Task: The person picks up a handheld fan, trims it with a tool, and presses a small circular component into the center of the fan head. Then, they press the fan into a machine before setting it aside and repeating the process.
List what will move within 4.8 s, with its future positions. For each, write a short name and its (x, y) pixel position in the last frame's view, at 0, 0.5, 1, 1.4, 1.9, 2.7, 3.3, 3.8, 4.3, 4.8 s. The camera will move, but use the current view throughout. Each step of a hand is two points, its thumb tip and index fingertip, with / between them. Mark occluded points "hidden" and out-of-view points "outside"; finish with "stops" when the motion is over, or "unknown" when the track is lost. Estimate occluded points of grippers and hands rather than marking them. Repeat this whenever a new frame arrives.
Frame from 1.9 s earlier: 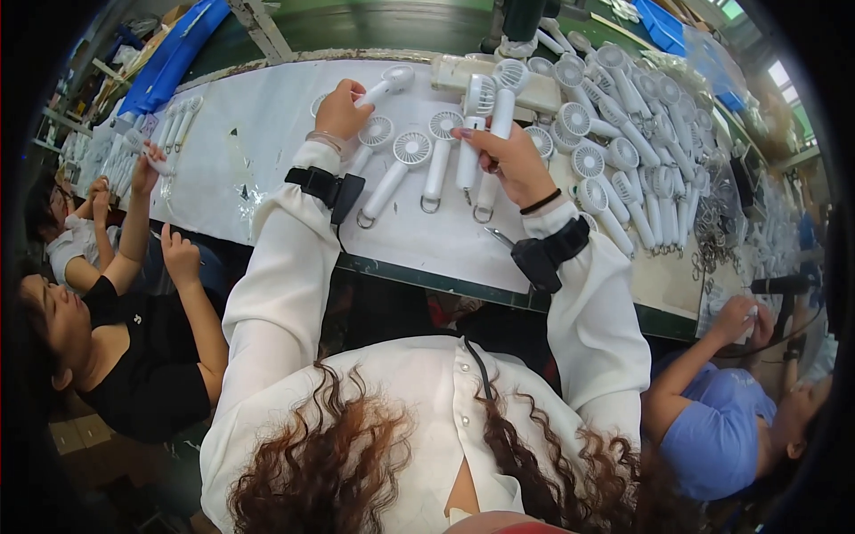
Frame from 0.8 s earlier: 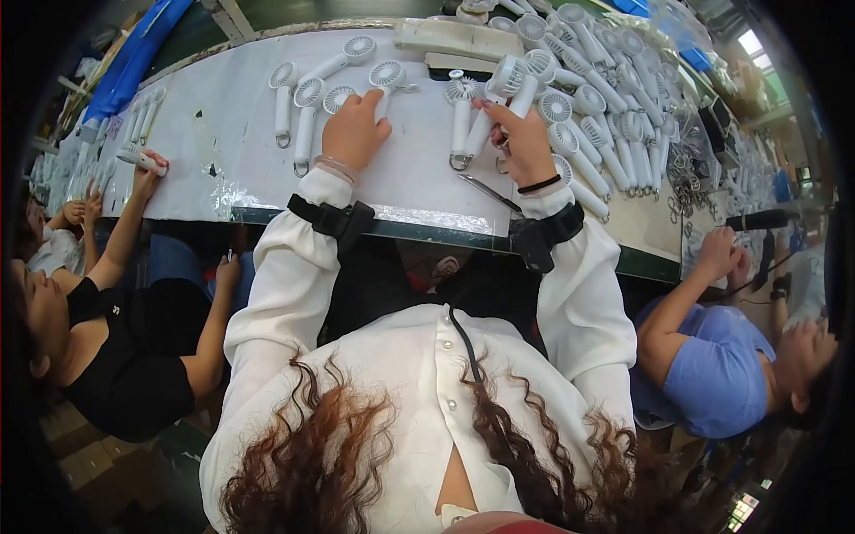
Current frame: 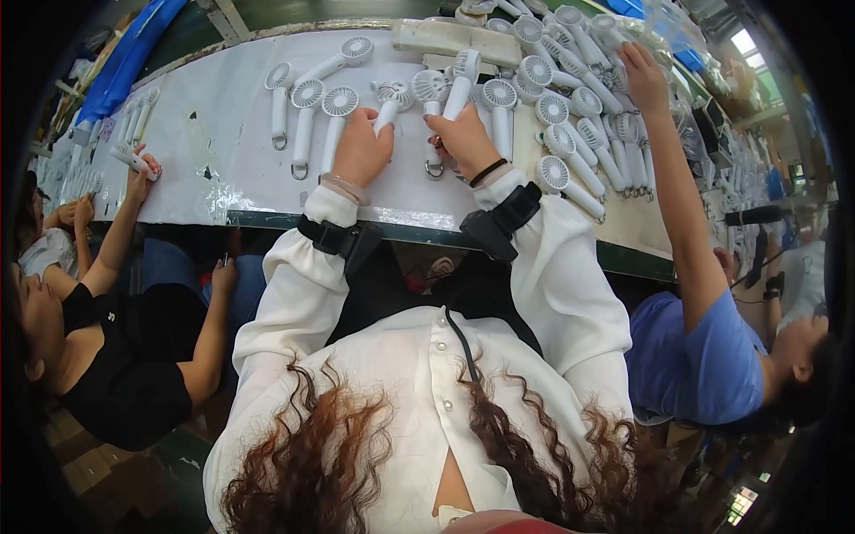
white handheld fan: (457, 96) (477, 108) (437, 144) (441, 165) (436, 178) (420, 190) (434, 186) (427, 185) (429, 195) (431, 196)
left hand: (393, 128)/(377, 119) (395, 122)/(376, 100) (440, 126)/(452, 120) (446, 143)/(464, 137) (437, 145)/(460, 154) (436, 164)/(441, 177) (451, 155)/(455, 176) (440, 150)/(447, 174) (451, 165)/(451, 191) (456, 162)/(456, 192)
right hand: (424, 117)/(434, 112) (474, 122)/(457, 119) (456, 192)/(444, 186) (476, 155)/(469, 138) (486, 132)/(480, 113) (466, 164)/(459, 141) (474, 151)/(465, 132) (476, 152)/(460, 135) (478, 156)/(468, 138) (475, 158)/(463, 145)

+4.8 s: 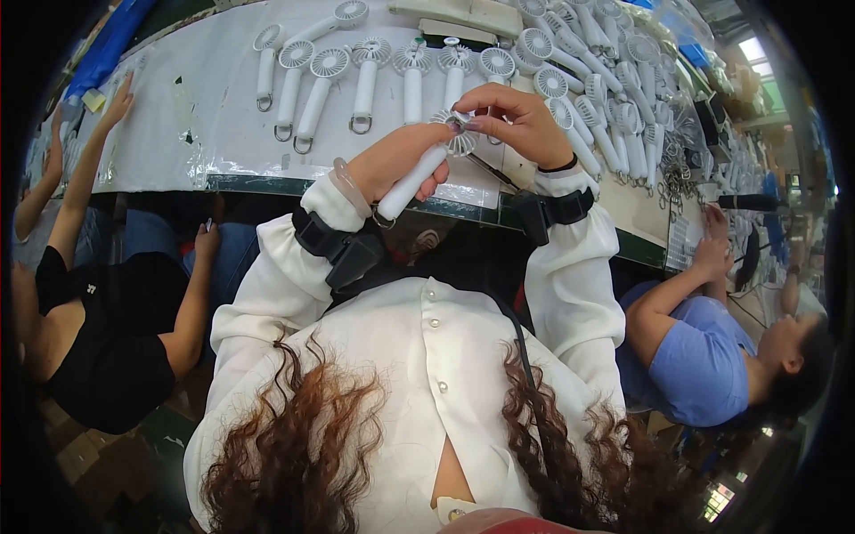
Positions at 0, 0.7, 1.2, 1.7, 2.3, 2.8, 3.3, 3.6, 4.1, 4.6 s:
white handheld fan: (423, 162) (419, 157) (415, 155) (410, 154) (411, 153) (412, 151) (413, 150) (415, 152) (412, 150) (414, 142)
left hand: (452, 127)/(451, 158) (426, 128)/(441, 158) (423, 126)/(436, 158) (418, 124)/(430, 159) (419, 122)/(427, 141) (428, 122)/(430, 136) (437, 124)/(433, 136) (440, 121)/(438, 138) (432, 121)/(432, 136) (441, 133)/(427, 132)
right hand: (472, 124)/(459, 109) (464, 131)/(453, 117) (464, 130)/(449, 115) (468, 133)/(449, 119) (468, 133)/(445, 119) (475, 133)/(447, 116) (468, 132)/(454, 116) (467, 129)/(451, 115) (466, 131)/(448, 116) (457, 116)/(447, 81)

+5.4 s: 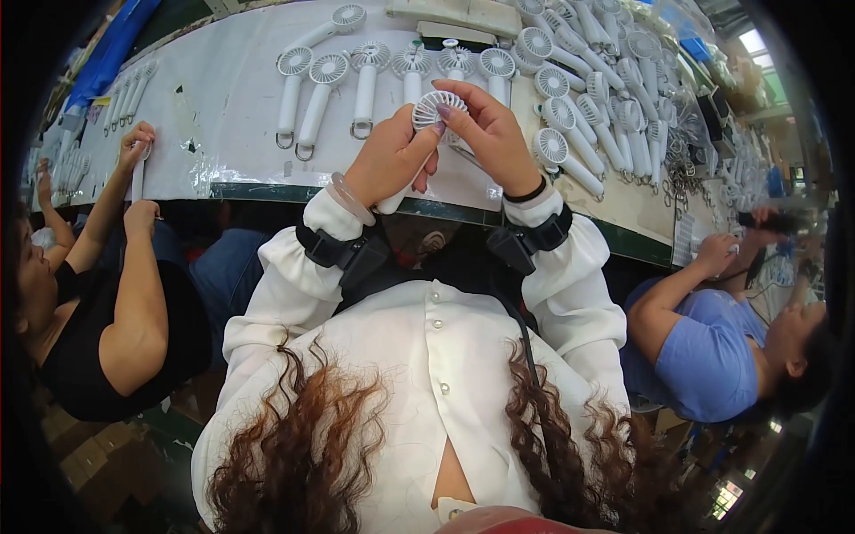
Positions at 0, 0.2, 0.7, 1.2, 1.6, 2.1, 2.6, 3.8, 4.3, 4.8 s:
white handheld fan: (418, 147) (421, 143) (456, 68) (457, 33) (455, 27) (457, 20) (449, 22) (459, 26) stops
left hand: (438, 130)/(434, 135) (436, 120)/(438, 128) (457, 92)/(445, 67) (462, 52)/(448, 35) (457, 39)/(442, 27) (453, 32)/(439, 19) (453, 34)/(439, 20) (466, 36)/(452, 36) stops
right hand: (446, 114)/(434, 87) (450, 104)/(434, 83) (472, 33)/(468, 31) (477, 15)/(482, 14) (479, 16)/(475, 9) outside unknown

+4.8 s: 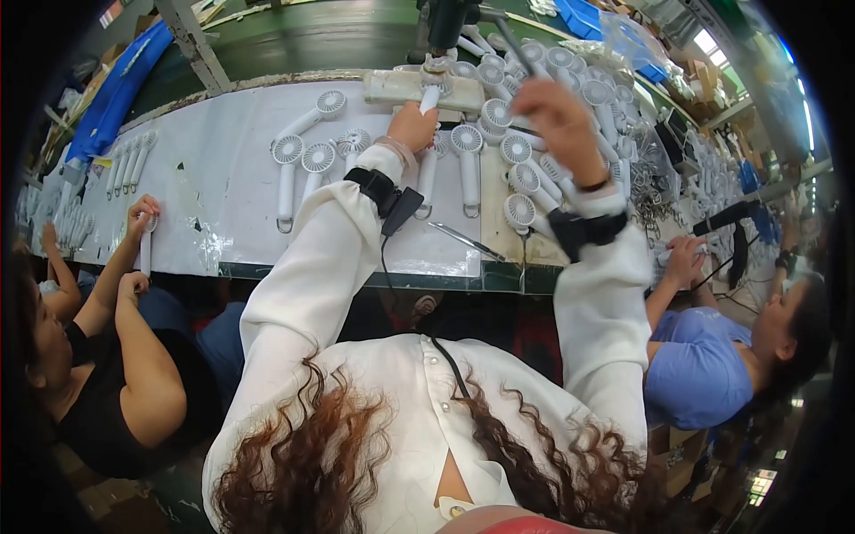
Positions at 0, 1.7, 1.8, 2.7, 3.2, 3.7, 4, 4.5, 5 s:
white handheld fan: (351, 163) (361, 168) (362, 168) (385, 181) (399, 218) (404, 226) (404, 232) (401, 243) (400, 243)
white handheld fan: (429, 100) (294, 167) (292, 165) (343, 184) stops
left hand: (433, 110)/(422, 116) (310, 183)/(304, 175) (306, 184)/(300, 175) (375, 162)/(378, 147) (405, 183)/(409, 167) (403, 188)/(423, 187) (414, 194)/(425, 199) (423, 203)/(425, 213) (420, 198)/(423, 207)
right hand: (536, 110)/(523, 99) (345, 176)/(365, 131) (349, 174)/(369, 129) (396, 199)/(404, 160) (420, 176)/(400, 163) (456, 172)/(438, 153) (453, 177)/(433, 160) (446, 192)/(426, 177) (444, 194)/(429, 179)

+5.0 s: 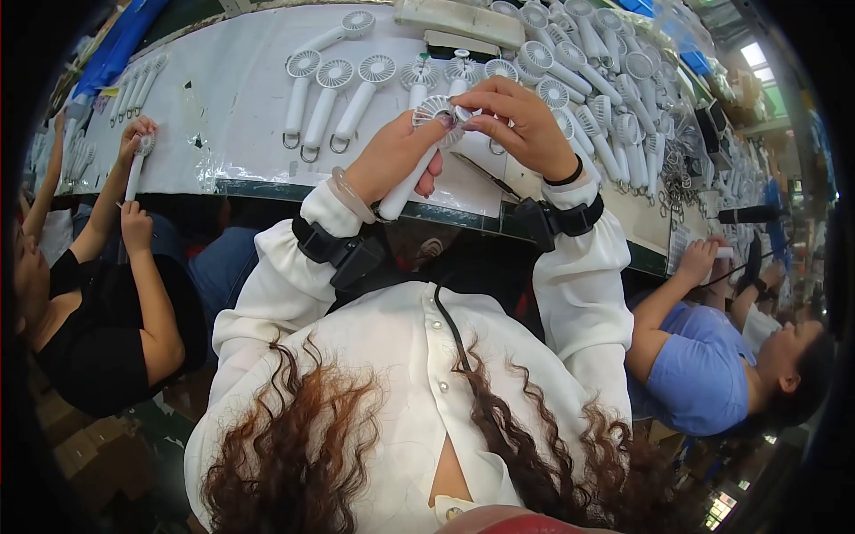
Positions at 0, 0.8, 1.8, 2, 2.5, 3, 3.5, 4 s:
right hand: (473, 121)/(458, 102) (469, 124)/(458, 102) (469, 132)/(449, 110) (468, 133)/(449, 115) (467, 132)/(453, 121) (471, 134)/(449, 121) stops

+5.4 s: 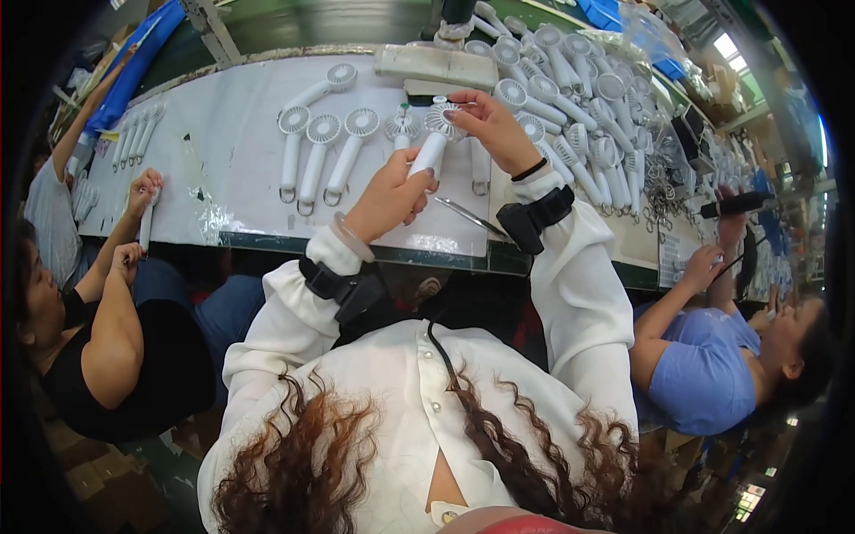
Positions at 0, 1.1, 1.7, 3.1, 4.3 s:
white handheld fan: (432, 150) (437, 86) (437, 83) (434, 90) (328, 135)
left hand: (430, 174)/(428, 162) (445, 93)/(445, 104) (444, 94)/(440, 104) (442, 98)/(439, 110) (331, 155)/(332, 153)
right hand: (448, 114)/(446, 98) (462, 69)/(461, 67) unknown

